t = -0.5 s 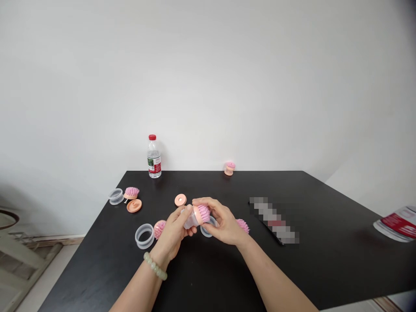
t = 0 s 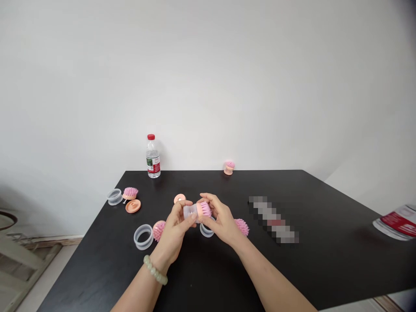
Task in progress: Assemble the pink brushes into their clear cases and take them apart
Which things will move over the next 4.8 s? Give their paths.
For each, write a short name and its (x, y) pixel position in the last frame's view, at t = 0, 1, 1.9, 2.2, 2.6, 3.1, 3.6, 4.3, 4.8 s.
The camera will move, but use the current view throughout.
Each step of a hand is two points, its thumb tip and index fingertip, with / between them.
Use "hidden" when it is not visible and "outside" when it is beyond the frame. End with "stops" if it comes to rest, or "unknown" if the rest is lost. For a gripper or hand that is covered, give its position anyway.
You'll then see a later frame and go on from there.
pink brush with clear case: (198, 211) (194, 209) (194, 209) (195, 210) (195, 213) (201, 213) (162, 196) (168, 198) (180, 204)
round peach lid: (179, 198) (179, 198) (179, 198) (179, 198) (179, 198) (179, 198) (179, 198) (190, 193) (194, 203)
left hand: (198, 211)/(194, 204) (199, 215)/(188, 205) (199, 218)/(188, 206) (200, 218)/(189, 206) (199, 222)/(192, 210) (193, 223)/(203, 208) (174, 198)/(161, 189) (166, 196)/(168, 192) (180, 205)/(179, 198)
right hand: (198, 217)/(199, 197) (199, 217)/(200, 194) (199, 216)/(201, 192) (199, 215)/(201, 192) (200, 210)/(200, 199) (199, 208)/(200, 207) (195, 199)/(192, 191) (190, 200)/(191, 198) (191, 211)/(194, 206)

